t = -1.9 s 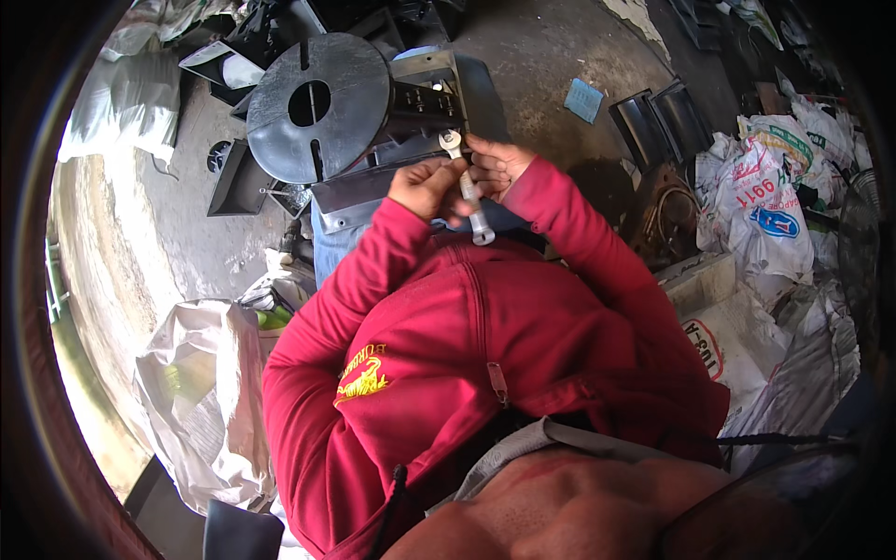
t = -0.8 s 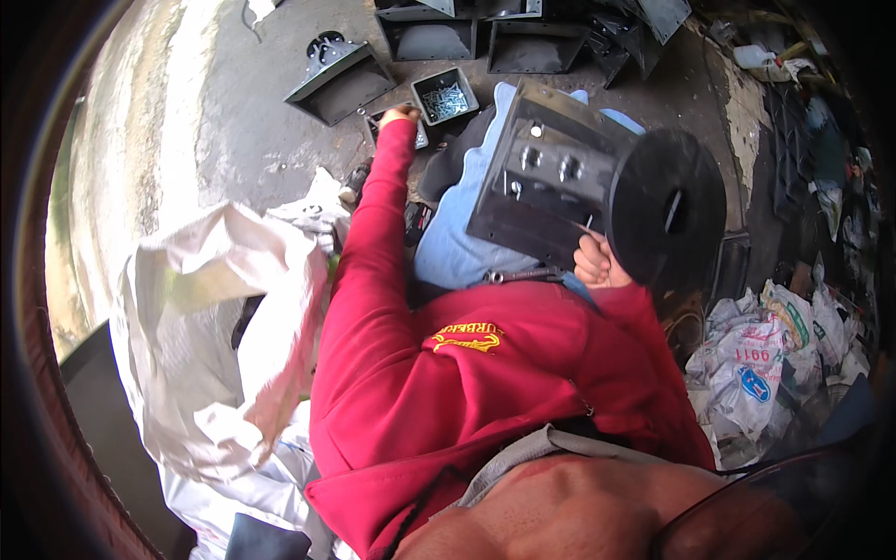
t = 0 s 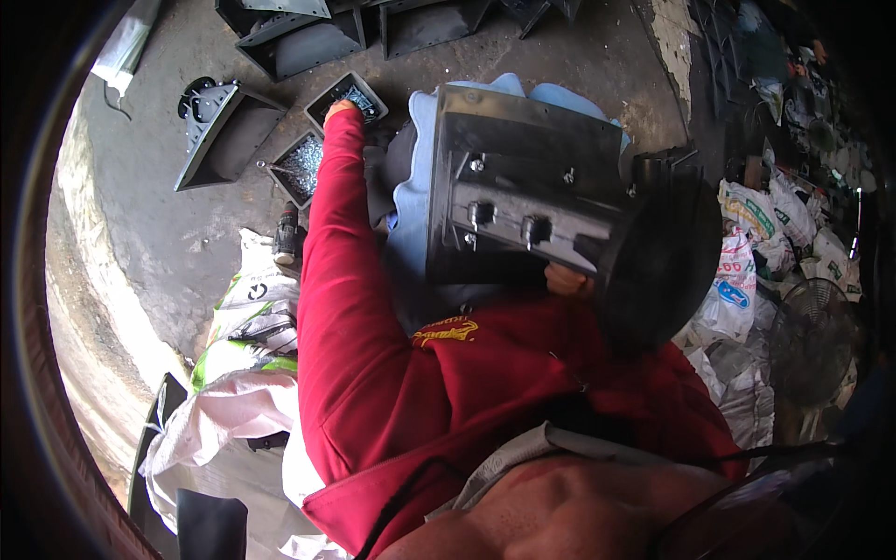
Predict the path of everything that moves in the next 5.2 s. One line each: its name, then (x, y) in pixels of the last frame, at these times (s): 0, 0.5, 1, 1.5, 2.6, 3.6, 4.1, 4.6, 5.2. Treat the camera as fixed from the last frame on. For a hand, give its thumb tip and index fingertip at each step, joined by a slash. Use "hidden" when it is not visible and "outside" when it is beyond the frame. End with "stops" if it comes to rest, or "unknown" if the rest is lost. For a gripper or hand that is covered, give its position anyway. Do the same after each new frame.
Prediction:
black plastic horn assembly with round disc: (560, 217) (531, 192) (505, 179) (520, 182) (540, 179) (560, 237) (537, 238) (553, 218) (556, 212)
dark slim wrench: hidden hidden hidden hidden hidden hidden hidden (487, 322) (529, 266)
left hand: (350, 104)/(346, 107) (433, 270)/(435, 255) (470, 257)/(483, 242) (499, 226)/(506, 218) (519, 228)/(538, 224) outside (479, 304)/(472, 297) (476, 357)/(475, 331) (477, 303)/(520, 284)
right hand: (591, 249)/(584, 262) (559, 222)/(562, 255) (537, 217)/(554, 250) (532, 213)/(549, 248) (532, 228)/(534, 210) (560, 257)/(571, 248) (547, 247)/(556, 242) stops

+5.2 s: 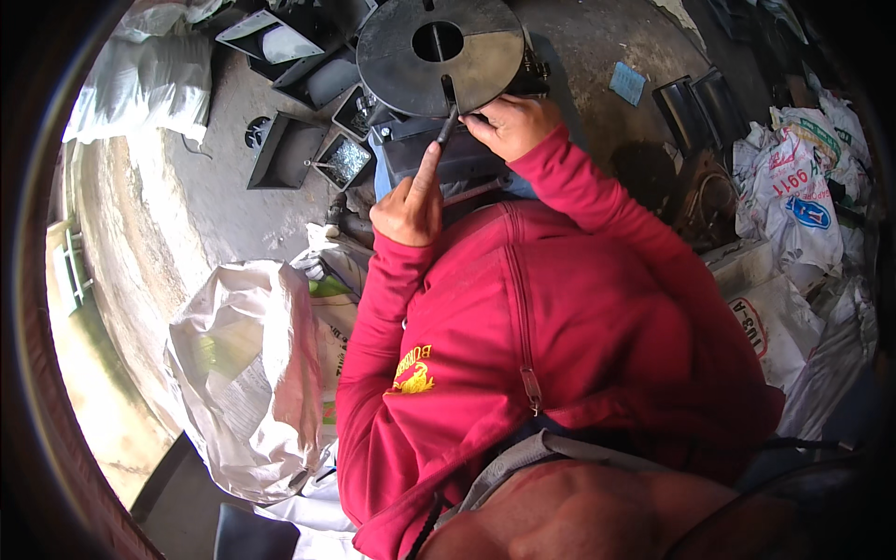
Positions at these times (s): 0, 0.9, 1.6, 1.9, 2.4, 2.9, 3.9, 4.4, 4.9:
black and red cordless drill: (336, 213) (336, 213) hidden hidden hidden hidden hidden hidden (359, 221)
dark slim wrench: (444, 136) (415, 149) (444, 134) (437, 132) (426, 146) (431, 134) (437, 133) hidden hidden
left hand: (419, 185)/(428, 145) (409, 186)/(399, 150) (416, 180)/(425, 141) (408, 177)/(411, 138) (410, 182)/(415, 142) (412, 177)/(413, 141) (416, 169)/(418, 133) (476, 205)/(475, 168) (383, 228)/(378, 238)
right hand: (464, 119)/(469, 110) (535, 124)/(558, 55) (518, 119)/(506, 45) (518, 123)/(507, 42) (522, 128)/(507, 48) (516, 128)/(501, 46) (518, 124)/(503, 40) (530, 112)/(531, 38) (453, 111)/(425, 147)

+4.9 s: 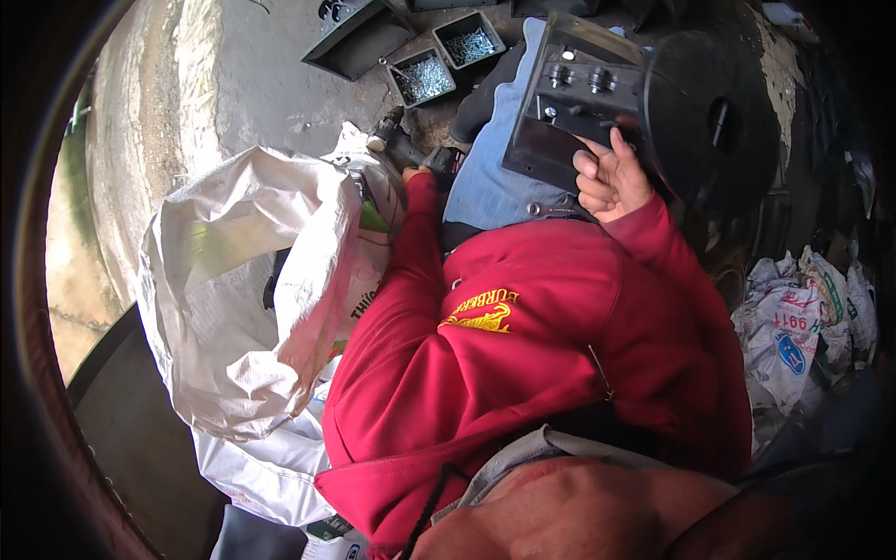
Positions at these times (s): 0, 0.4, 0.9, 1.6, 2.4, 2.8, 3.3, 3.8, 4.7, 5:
black plastic horn assembly with round disc: (630, 112) (643, 123) (622, 109) (609, 97) (605, 116) (614, 115) (606, 153) (600, 166) (602, 144) (642, 160)
black and red cordless drill: (396, 140) (391, 137) (337, 97) (449, 123) (445, 107) (434, 127) (412, 75) (457, 67) outside (657, 27)
left hand: (423, 161)/(412, 168) (412, 138)/(403, 151) (380, 133)/(366, 92) (480, 174)/(496, 121) (462, 176)/(479, 137) (465, 188)/(463, 133) (456, 89)/(496, 50) (521, 76)/(557, 51) outside (697, 45)/(731, 50)
right hand: (615, 126)/(561, 135) (604, 131)/(562, 150) (579, 122)/(587, 157) (572, 121)/(579, 155) (561, 133)/(554, 148) (588, 179)/(570, 177) (572, 60)/(567, 73) (554, 61)/(530, 66) (653, 55)/(629, 56) (692, 122)/(673, 113)

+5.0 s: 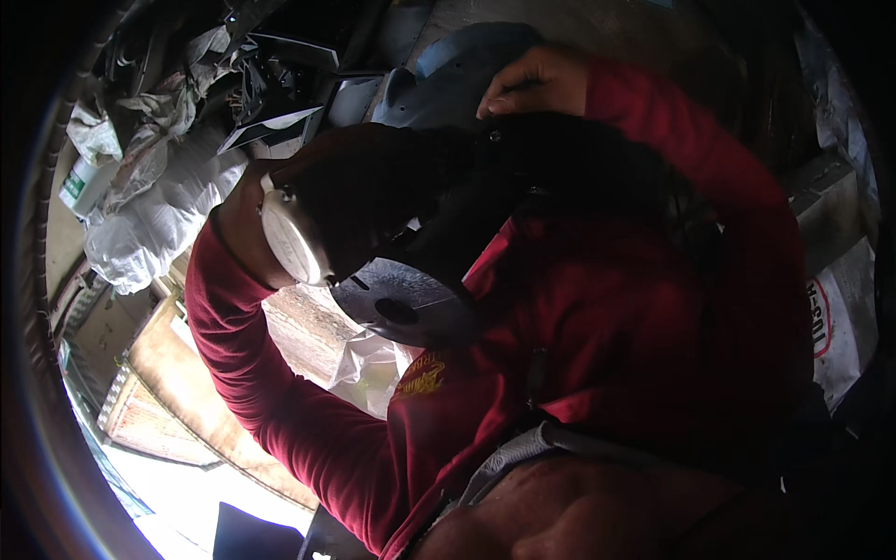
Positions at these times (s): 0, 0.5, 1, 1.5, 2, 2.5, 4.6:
black plastic horn assembly with round disc: (483, 217) (515, 163) (524, 163) (479, 158) (431, 187) (436, 202) (461, 155)
black and red cordless drill: (343, 203) (397, 219) (430, 212) (357, 294) (421, 300) (437, 307) (372, 267)
left hand: (330, 282)/(334, 212) (387, 252)/(433, 150) (412, 252)/(458, 155) (420, 384)/(417, 331) (458, 324)/(460, 298) (479, 325)/(472, 288) (346, 293)/(359, 253)
right hand: (496, 111)/(483, 116) (485, 120)/(469, 123) (482, 120)/(465, 122) (530, 96)/(527, 106) (503, 154)/(497, 190) (506, 169)/(534, 191) (456, 82)/(454, 67)

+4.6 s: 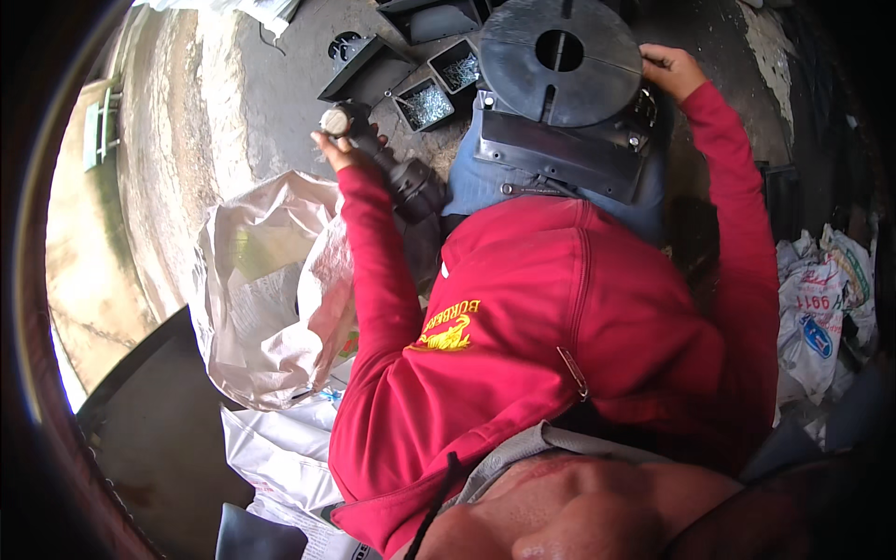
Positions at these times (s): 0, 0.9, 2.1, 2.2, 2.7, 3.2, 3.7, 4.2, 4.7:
black plastic horn assembly with round disc: (563, 101) (599, 101) (597, 118) (590, 116) (585, 109) (597, 94) stops
black and red cordless drill: (357, 133) (421, 154) (425, 145) (425, 139) (407, 144) (447, 127) stops
left hand: (312, 134)/(350, 116) (401, 140)/(411, 141) (413, 125)/(391, 139) (408, 122)/(388, 142) (378, 133)/(350, 162) (596, 187)/(611, 174) (575, 90)/(572, 78) (584, 96)/(587, 82) (576, 123)/(580, 95)
right hand: (629, 61)/(623, 56) (640, 74)/(632, 45) (607, 124)/(615, 98) (604, 121)/(613, 97) (648, 109)/(606, 113) (632, 116)/(584, 118) (625, 130)/(635, 101) (599, 125)/(615, 88) (599, 123)/(611, 81)

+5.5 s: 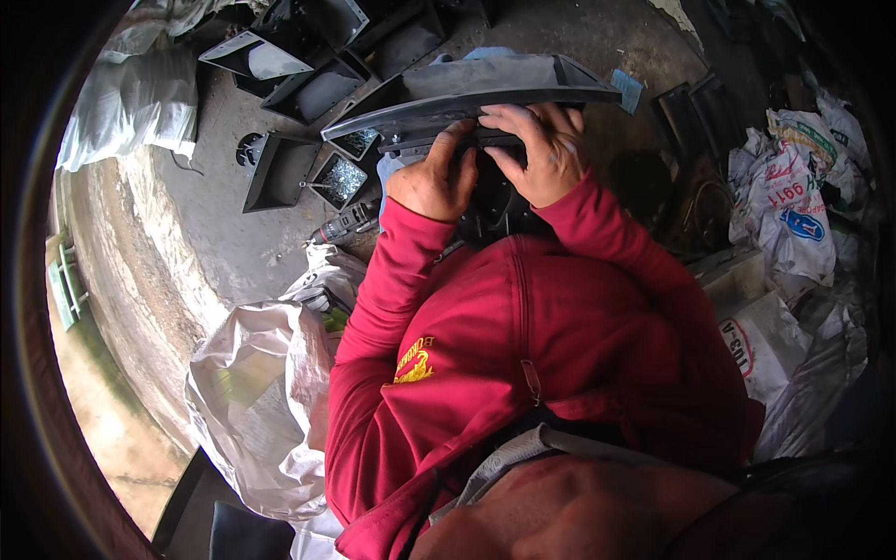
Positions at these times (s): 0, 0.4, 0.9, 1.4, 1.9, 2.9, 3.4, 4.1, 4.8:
black plastic horn assembly with round disc: (476, 126) (474, 126) (476, 124) (473, 123) (474, 125) (473, 120) (475, 133) (475, 148) (474, 151)
silver combination wrench: (448, 252) (448, 252) (448, 252) (448, 252) (448, 252) hidden hidden (442, 255) (385, 240)
left hand: (471, 156)/(464, 124) (478, 156)/(463, 125) (483, 163)/(465, 122) (487, 171)/(458, 121) (496, 175)/(462, 123) (496, 164)/(467, 128) (478, 157)/(449, 128) (439, 261)/(427, 248) (382, 234)/(377, 229)

